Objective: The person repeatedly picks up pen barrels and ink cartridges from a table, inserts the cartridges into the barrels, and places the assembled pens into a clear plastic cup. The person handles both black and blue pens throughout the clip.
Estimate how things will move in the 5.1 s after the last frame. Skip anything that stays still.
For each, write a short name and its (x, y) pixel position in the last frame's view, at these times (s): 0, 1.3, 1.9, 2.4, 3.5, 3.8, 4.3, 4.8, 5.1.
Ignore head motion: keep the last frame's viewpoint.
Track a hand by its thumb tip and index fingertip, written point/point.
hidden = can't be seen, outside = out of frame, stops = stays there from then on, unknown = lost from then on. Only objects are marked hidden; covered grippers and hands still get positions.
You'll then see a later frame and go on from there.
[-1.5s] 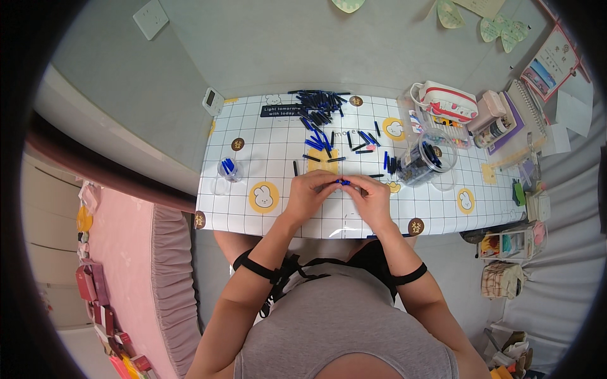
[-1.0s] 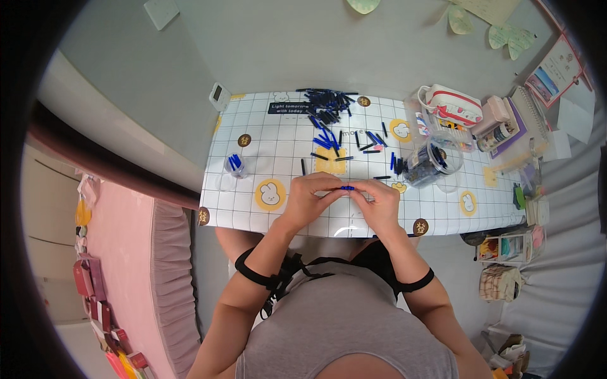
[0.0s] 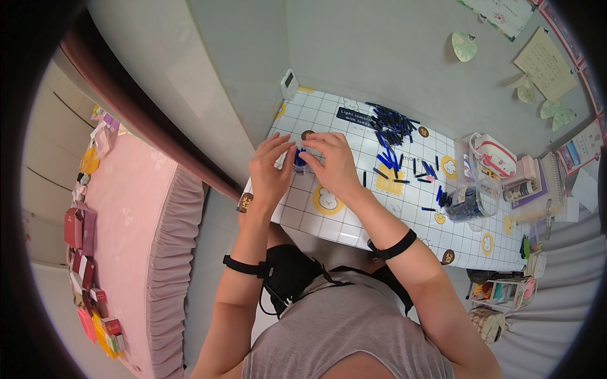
bunch of blue ink cartridges: (389, 159) (389, 159) (386, 160) (380, 155) (376, 158) (379, 158) (377, 159) (385, 154) (395, 181)
dark ink cartridge: (428, 208) (418, 200) (377, 181) hidden (376, 139) stops
dark ink cartridge: (401, 181) (401, 181) (401, 181) (401, 181) (401, 181) (401, 181) (382, 191) (373, 158) (369, 158)
left hand: (292, 147)/(293, 142) (395, 205)/(401, 199) (359, 183)/(358, 181) (370, 161)/(370, 157) (372, 163)/(369, 158) (382, 187)/(384, 178) (373, 191)/(371, 190) (366, 172)/(371, 168) (386, 182)/(385, 181)
right hand: (305, 153)/(305, 140) (403, 213)/(406, 198) (387, 174)/(392, 170) (382, 163)/(386, 155) (381, 165)/(383, 156) (381, 165)/(384, 156) (381, 165)/(382, 157) (383, 161)/(386, 159) (389, 185)/(387, 184)

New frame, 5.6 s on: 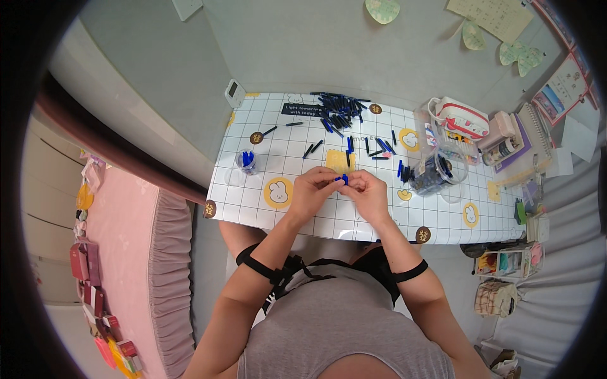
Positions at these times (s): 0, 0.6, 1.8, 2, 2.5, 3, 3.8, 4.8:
bunch of blue ink cartridges: (343, 178) (344, 180) (345, 181) (345, 180) (342, 179) (344, 181) (357, 174) (344, 182)
left hand: (340, 183)/(341, 177) (336, 183)/(337, 176) (339, 187)/(342, 178) (338, 185)/(339, 175) (337, 185)/(338, 175) (337, 185)/(341, 175) (331, 201)/(339, 195) (336, 188)/(335, 180)
right hand: (340, 186)/(343, 180) (349, 186)/(349, 177) (345, 186)/(347, 179) (345, 185)/(348, 178) (343, 185)/(345, 176) (343, 186)/(346, 177) (353, 179)/(359, 171) (343, 187)/(346, 178)

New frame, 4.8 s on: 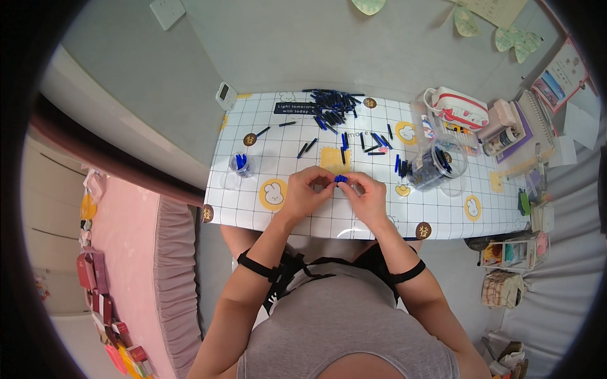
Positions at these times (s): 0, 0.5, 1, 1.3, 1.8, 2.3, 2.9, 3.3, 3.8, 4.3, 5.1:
bunch of blue ink cartridges: (340, 179) (339, 181) (331, 185) (286, 174) (241, 161) (245, 162) hidden hidden hidden hidden hidden
left hand: (332, 186)/(332, 178) (335, 185)/(337, 176) (325, 187)/(326, 178) (262, 175)/(256, 161) (233, 159)/(232, 153) (233, 155)/(234, 147) (346, 170)/(342, 147) (360, 163)/(354, 137) (346, 164)/(348, 139) (328, 160)/(331, 148) (333, 145)/(328, 143)
right hand: (339, 184)/(342, 175) (339, 185)/(342, 177) (333, 190)/(336, 181) (284, 180)/(283, 170) (243, 163)/(240, 154) (250, 164)/(249, 142) (353, 175)/(382, 156) (357, 182)/(382, 160) (360, 174)/(380, 151) (344, 172)/(352, 147) (361, 136)/(360, 132)

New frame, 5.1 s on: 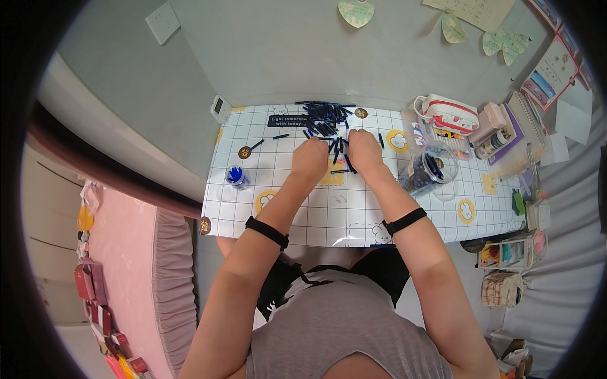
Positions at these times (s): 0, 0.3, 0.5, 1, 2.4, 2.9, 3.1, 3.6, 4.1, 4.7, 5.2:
left hand: (326, 156)/(321, 154) (319, 156)/(318, 154) (322, 160)/(319, 156) (323, 161)/(320, 154) (311, 177)/(308, 173) stops
right hand: (353, 146)/(353, 142) (356, 149)/(356, 143) (356, 157)/(357, 153) (347, 165)/(352, 163) (336, 192)/(337, 187) (323, 149)/(327, 144) (321, 135)/(320, 131) (320, 131)/(321, 121) (352, 161)/(351, 156) (351, 162)/(344, 162) (346, 172)/(340, 169)

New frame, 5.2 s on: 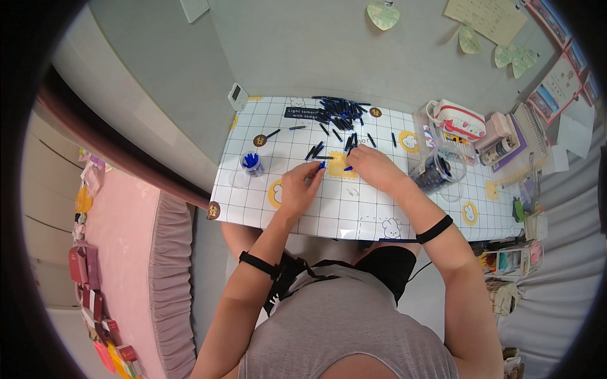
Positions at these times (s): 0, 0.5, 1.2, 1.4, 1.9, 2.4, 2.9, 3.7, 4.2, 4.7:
bunch of blue ink cartridges: (322, 165) (342, 176) (345, 184) (344, 184) (346, 187) (343, 190) (259, 157) (254, 160) hidden hidden
left hand: (322, 171)/(320, 165) (336, 180)/(334, 173) (339, 189)/(341, 180) (340, 190)/(341, 180) (342, 192)/(343, 183) (337, 193)/(340, 184) (254, 160)/(252, 150) (245, 156)/(248, 148) (311, 165)/(312, 149) (315, 174)/(320, 162)
right hand: (357, 168)/(352, 164) (348, 181)/(350, 173) (347, 190)/(349, 180) (347, 190)/(348, 179) (347, 192)/(349, 182) (344, 191)/(346, 183) (263, 160)/(260, 150) (259, 162)/(257, 152) (354, 169)/(357, 157) (366, 179)/(359, 168)

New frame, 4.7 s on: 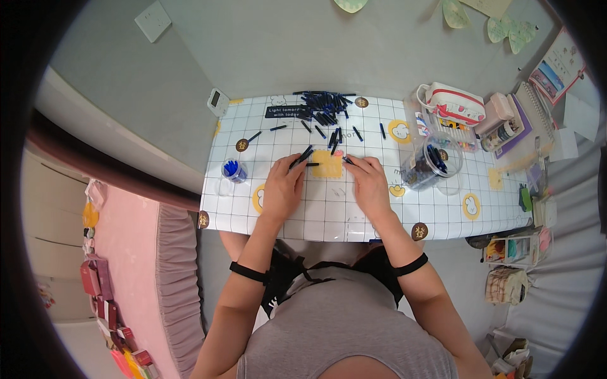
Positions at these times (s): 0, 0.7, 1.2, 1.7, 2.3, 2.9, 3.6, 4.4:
left hand: (301, 174)/(304, 162) (304, 182)/(313, 171) (305, 183)/(313, 173) (307, 178)/(301, 172) (309, 174)/(301, 178) (326, 162)/(307, 165) (312, 169)/(306, 165) (336, 181)/(334, 174)
right hand: (356, 175)/(347, 164) (349, 176)/(346, 171) (340, 184)/(338, 180) (346, 176)/(342, 165) (346, 159)/(348, 154) (356, 192)/(359, 180) (357, 184)/(357, 179) (345, 178)/(345, 166)

